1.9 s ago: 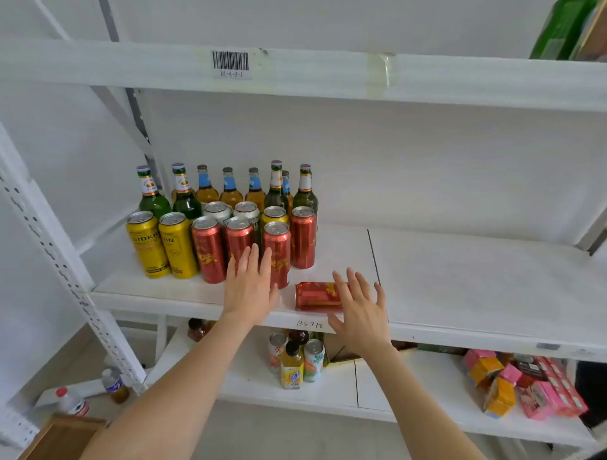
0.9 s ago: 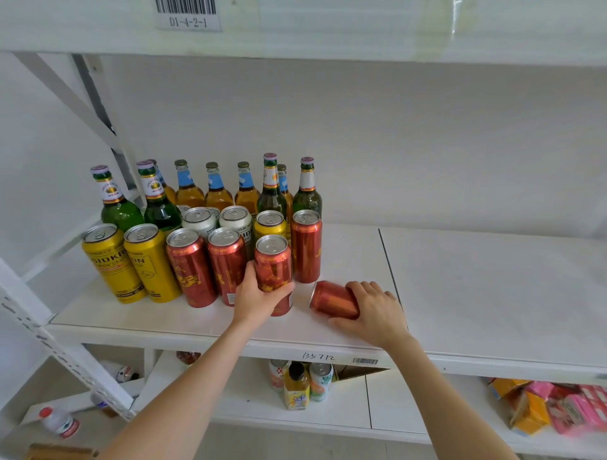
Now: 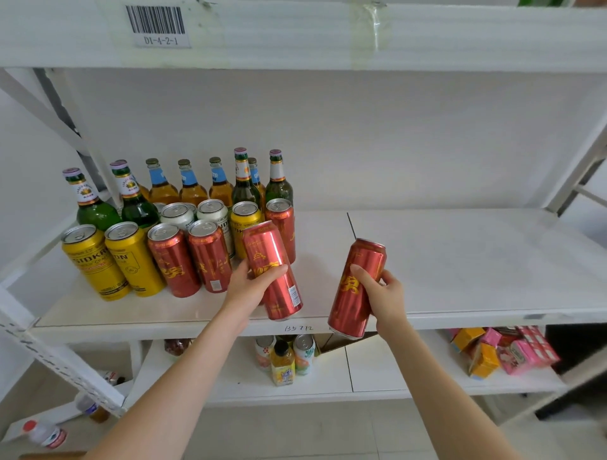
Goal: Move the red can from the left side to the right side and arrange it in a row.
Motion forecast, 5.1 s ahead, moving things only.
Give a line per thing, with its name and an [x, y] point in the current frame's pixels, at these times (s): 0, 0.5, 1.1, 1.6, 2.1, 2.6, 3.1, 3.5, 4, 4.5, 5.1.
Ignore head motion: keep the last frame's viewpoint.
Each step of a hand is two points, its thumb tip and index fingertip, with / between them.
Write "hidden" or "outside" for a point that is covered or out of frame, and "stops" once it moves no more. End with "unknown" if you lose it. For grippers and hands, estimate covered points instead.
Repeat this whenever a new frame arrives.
red can with gold lettering: [272, 270] [359, 280] [463, 261] [583, 263] [598, 238] [566, 219] [548, 210] [550, 210] [558, 214] outside [599, 218]
red can with gold lettering: [358, 288] [445, 291] [536, 281] outside outside [605, 218] [569, 197] [561, 197] [556, 190] stops
left hand: [284, 266]/[268, 252] [375, 274]/[352, 260] [485, 259]/[452, 243] [604, 263]/[568, 248] outside/[580, 228] [584, 225]/[555, 212] [562, 216]/[538, 203] [566, 215]/[537, 203] [569, 217]/[552, 206] outside outside/[595, 208]
right hand: [352, 268]/[360, 269] [442, 269]/[447, 270] [536, 259]/[536, 262] outside outside outside [570, 189]/[573, 185] [560, 192]/[566, 184] [579, 229]/[581, 216] [593, 255]/[589, 235] [584, 243]/[586, 224]

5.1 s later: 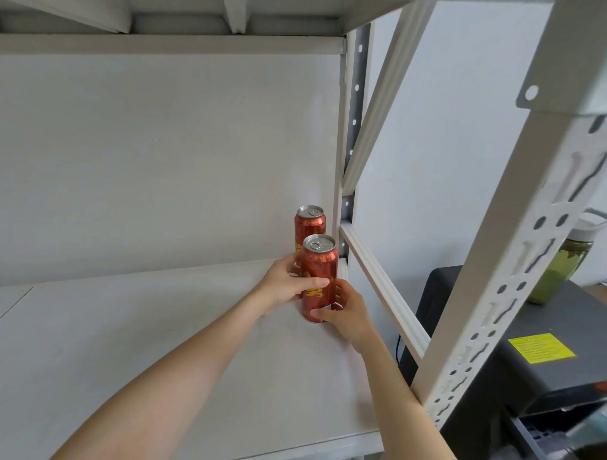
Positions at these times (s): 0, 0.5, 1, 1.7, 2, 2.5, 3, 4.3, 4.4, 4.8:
red can with gold lettering: [319, 278] [315, 263] stops
left hand: [328, 281]/[319, 262] [323, 264]/[308, 254] [314, 261]/[306, 255] [220, 354]/[217, 311] [180, 403]/[180, 347] outside outside outside outside outside
right hand: [313, 314]/[322, 283] [310, 296]/[322, 269] [311, 293]/[326, 269] [291, 348]/[314, 305] [270, 384]/[295, 331] outside/[152, 410] outside outside outside outside

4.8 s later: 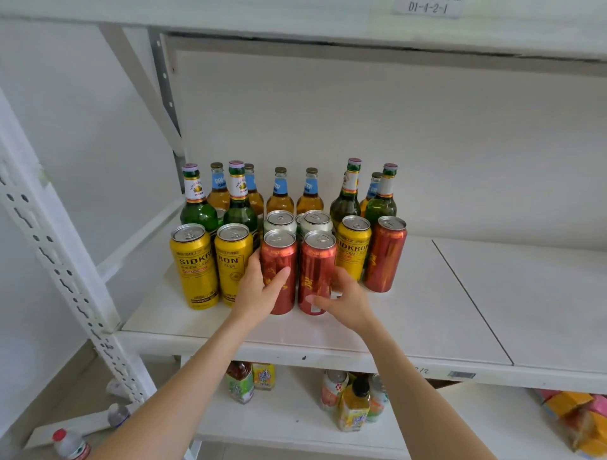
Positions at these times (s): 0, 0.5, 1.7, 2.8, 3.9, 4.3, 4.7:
red can with gold lettering: [317, 272] [323, 280] [388, 348] outside outside outside outside
red can with gold lettering: [279, 271] [284, 276] [269, 349] [579, 347] outside outside outside
left hand: [288, 267]/[267, 245] [301, 269]/[282, 249] [292, 305]/[277, 299] [604, 308]/[547, 296] outside outside outside
right hand: [307, 297]/[324, 270] [311, 308]/[319, 277] [365, 364]/[384, 332] outside outside outside outside

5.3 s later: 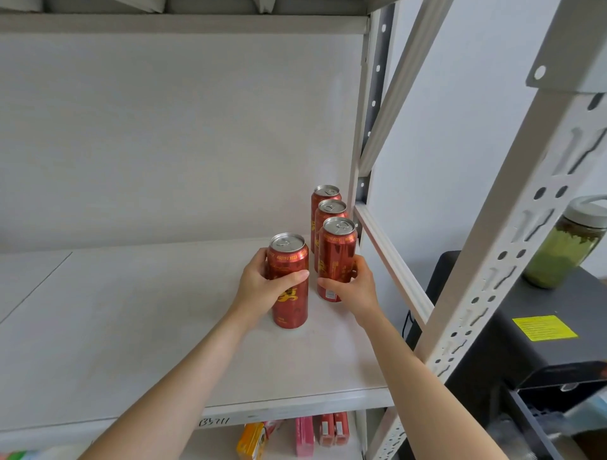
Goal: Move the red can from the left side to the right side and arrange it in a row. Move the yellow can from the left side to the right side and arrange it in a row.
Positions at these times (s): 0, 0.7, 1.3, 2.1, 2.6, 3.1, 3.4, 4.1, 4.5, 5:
red can with gold lettering: [288, 281] [294, 295] [341, 310] [343, 285] stops
left hand: [307, 273]/[291, 252] [306, 288]/[298, 267] [357, 310]/[336, 285] [356, 281]/[334, 269] [335, 286]/[324, 282] [232, 363]/[225, 318] [127, 416]/[125, 355] outside outside outside
right hand: [317, 276]/[341, 254] [298, 336]/[317, 296] [329, 345]/[346, 308] [331, 319]/[350, 286] [330, 322]/[354, 290] [303, 368]/[329, 321] [207, 422]/[233, 356] outside outside outside

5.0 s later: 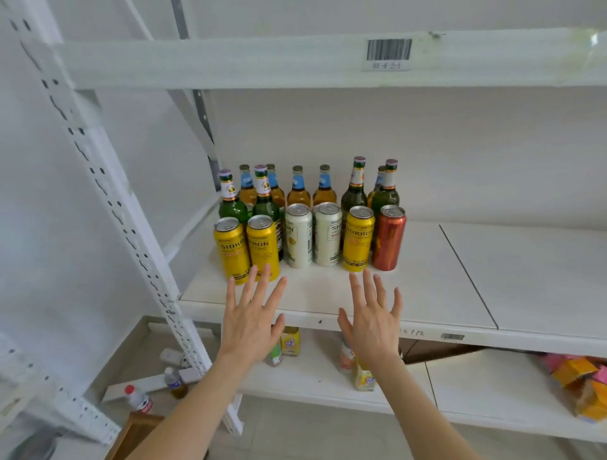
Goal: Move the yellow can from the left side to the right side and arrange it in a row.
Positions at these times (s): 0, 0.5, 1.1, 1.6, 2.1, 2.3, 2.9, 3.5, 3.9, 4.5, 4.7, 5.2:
yellow Sidkron can: [232, 250] [232, 250] [235, 251] [234, 256] [228, 269] [225, 276] [270, 323] [437, 333] [537, 328] outside outside outside
yellow Sidkron can: [264, 247] [264, 247] [262, 247] [262, 250] [267, 256] [271, 269] [328, 324] [560, 346] outside outside outside outside
left hand: [282, 317]/[280, 279] [219, 284]/[208, 251] [238, 250]/[232, 234] [241, 253]/[234, 236] [232, 249]/[227, 243] [230, 252]/[223, 247] [283, 293]/[270, 285] [461, 305]/[435, 290] [570, 304]/[535, 290] outside outside outside
right hand: [341, 312]/[356, 278] [272, 281]/[293, 257] [254, 268]/[272, 252] [257, 273]/[269, 253] [263, 275]/[274, 261] [271, 285]/[281, 269] [324, 335]/[338, 312] [497, 350]/[505, 320] [590, 345]/[595, 319] outside outside outside

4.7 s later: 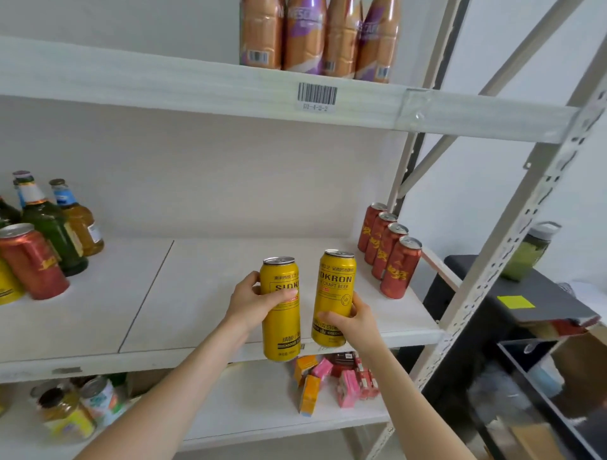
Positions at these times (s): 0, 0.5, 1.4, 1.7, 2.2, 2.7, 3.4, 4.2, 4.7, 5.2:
yellow Sidkron can: [281, 308] [315, 273] [322, 239] [322, 239] [321, 240] [322, 244] [353, 248] [352, 241] stops
yellow Sidkron can: [334, 298] [361, 262] [349, 224] [349, 225] [348, 218] stops
left hand: [295, 288]/[279, 279] [331, 260]/[311, 255] [334, 233]/[317, 229] [334, 235]/[316, 231] [333, 237]/[318, 230] [331, 239]/[318, 237] [357, 247]/[349, 241] [354, 237]/[345, 235] [343, 238]/[339, 239] [316, 276]/[313, 256]
right hand: [318, 316]/[329, 295] [342, 284]/[349, 268] [334, 242]/[344, 231] [333, 242]/[344, 230] [340, 250]/[354, 237] [314, 265]/[321, 243] [343, 271]/[353, 250] [342, 262]/[353, 243] [348, 266]/[359, 246] [354, 293]/[360, 266]

